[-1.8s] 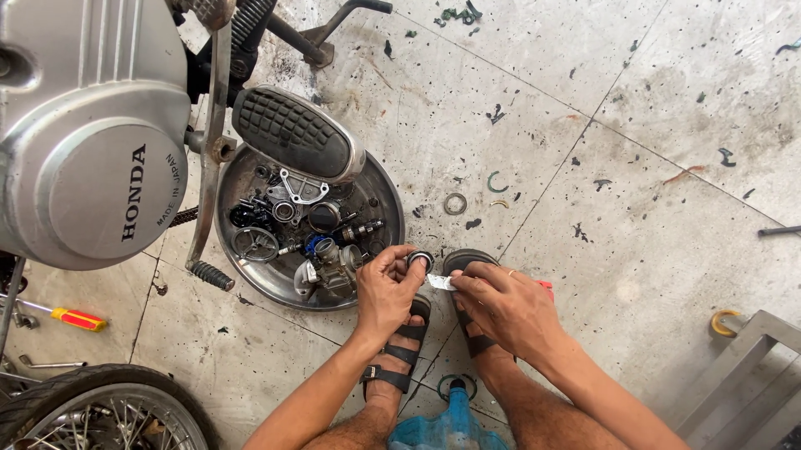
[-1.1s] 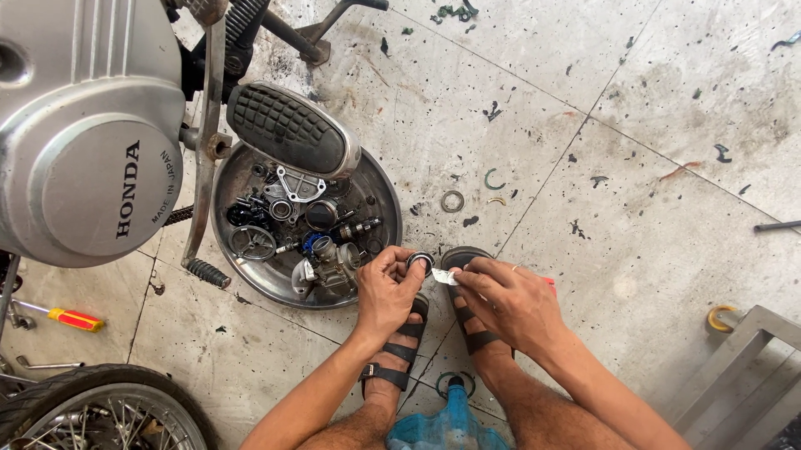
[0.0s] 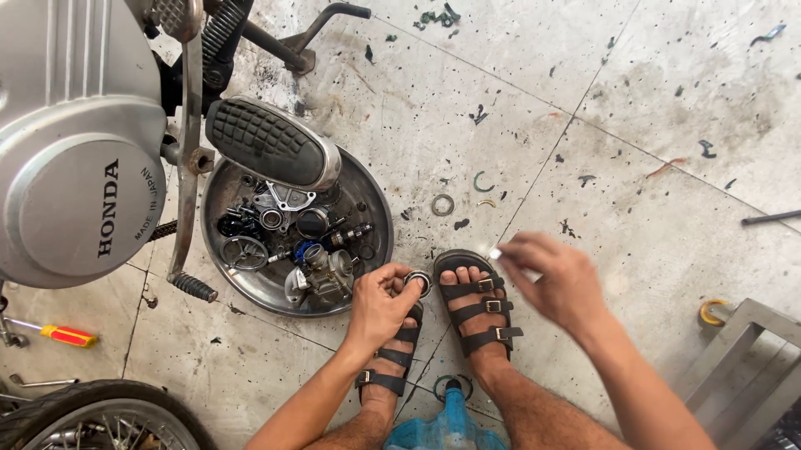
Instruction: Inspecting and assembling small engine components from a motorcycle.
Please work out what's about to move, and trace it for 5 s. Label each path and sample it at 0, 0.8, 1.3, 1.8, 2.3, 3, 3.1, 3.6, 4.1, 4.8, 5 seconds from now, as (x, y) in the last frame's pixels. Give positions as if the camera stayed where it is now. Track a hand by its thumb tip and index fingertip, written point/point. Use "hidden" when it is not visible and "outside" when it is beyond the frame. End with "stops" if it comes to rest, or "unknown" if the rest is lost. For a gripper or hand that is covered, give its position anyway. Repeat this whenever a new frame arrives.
round metal engine cap: (417, 281) (422, 271) (420, 276) (422, 277) (422, 273) (420, 276) (420, 278) (430, 283) (434, 278) (438, 284) (438, 284)
red-handled utility knife: (497, 254) (444, 291) (444, 297) (461, 290) (449, 291) (448, 292) (448, 293) (467, 275) (456, 279) stops
left hand: (417, 284)/(417, 278) (422, 272)/(423, 265) (418, 278)/(424, 271) (422, 284)/(422, 276) (426, 276)/(426, 284) (425, 280)/(429, 280) (424, 285)/(429, 287) (431, 289)/(440, 276) (435, 282)/(437, 269) (440, 287)/(443, 276) (439, 287)/(442, 277)
right hand: (506, 257)/(501, 249) (460, 297)/(456, 290) (464, 300)/(458, 292) (478, 294)/(474, 285) (460, 297)/(456, 290) (466, 297)/(459, 290) (470, 293)/(462, 286) (479, 282)/(475, 270) (465, 281)/(451, 277) (448, 294)/(461, 274) (449, 297)/(463, 273)

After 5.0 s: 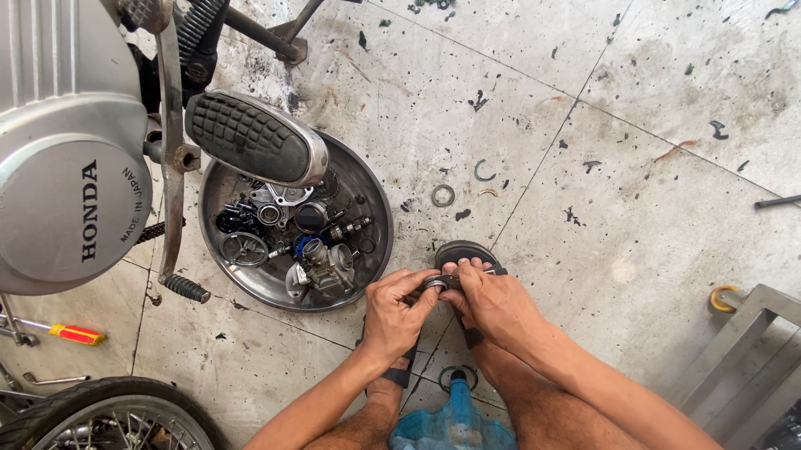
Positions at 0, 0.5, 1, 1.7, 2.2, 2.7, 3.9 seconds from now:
left hand: (435, 286)/(438, 275) (434, 290)/(438, 277) (431, 290)/(435, 275) (432, 299)/(438, 284) stops

